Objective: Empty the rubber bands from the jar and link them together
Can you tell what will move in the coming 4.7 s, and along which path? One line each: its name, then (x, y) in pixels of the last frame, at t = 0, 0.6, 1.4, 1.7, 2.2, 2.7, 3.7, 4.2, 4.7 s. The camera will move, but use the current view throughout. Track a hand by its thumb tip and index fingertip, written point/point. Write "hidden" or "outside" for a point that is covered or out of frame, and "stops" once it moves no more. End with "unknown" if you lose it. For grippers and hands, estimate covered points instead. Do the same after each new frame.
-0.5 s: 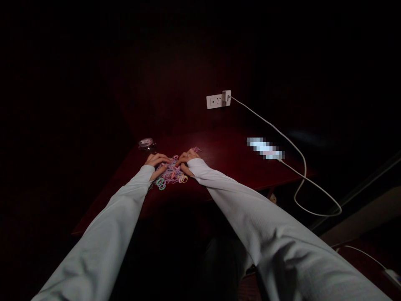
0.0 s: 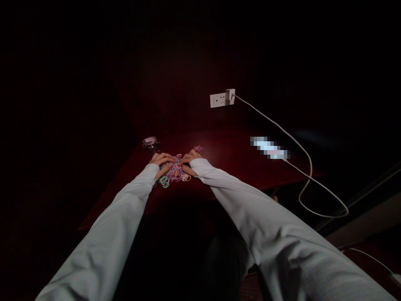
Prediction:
short chain of pastel rubber bands: (177, 161) (179, 160) (176, 161) (176, 161) (174, 159) (175, 157) (169, 158) stops
left hand: (171, 164)/(176, 162) (170, 163)/(175, 162) (172, 163)/(173, 166) (173, 163)/(172, 167) (170, 161)/(170, 164) (167, 157)/(167, 161) stops
right hand: (180, 167)/(176, 168) (177, 171)/(179, 168) (176, 167)/(177, 166) (175, 168)/(176, 167) (174, 167)/(176, 165) (181, 151)/(181, 157) (174, 158)/(171, 154) (170, 162)/(173, 163) (170, 165)/(173, 165)

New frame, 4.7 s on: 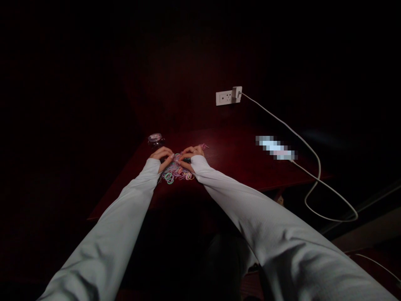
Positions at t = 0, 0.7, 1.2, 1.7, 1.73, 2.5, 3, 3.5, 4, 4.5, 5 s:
right hand: (175, 162)/(177, 162) (175, 161)/(177, 158) (177, 158)/(178, 160) (178, 158)/(179, 160) (178, 157)/(179, 160) (179, 156)/(180, 159) (178, 158)/(179, 160) (177, 157)/(179, 160) (179, 157)/(180, 160) (180, 156)/(181, 159) (188, 147)/(188, 153)

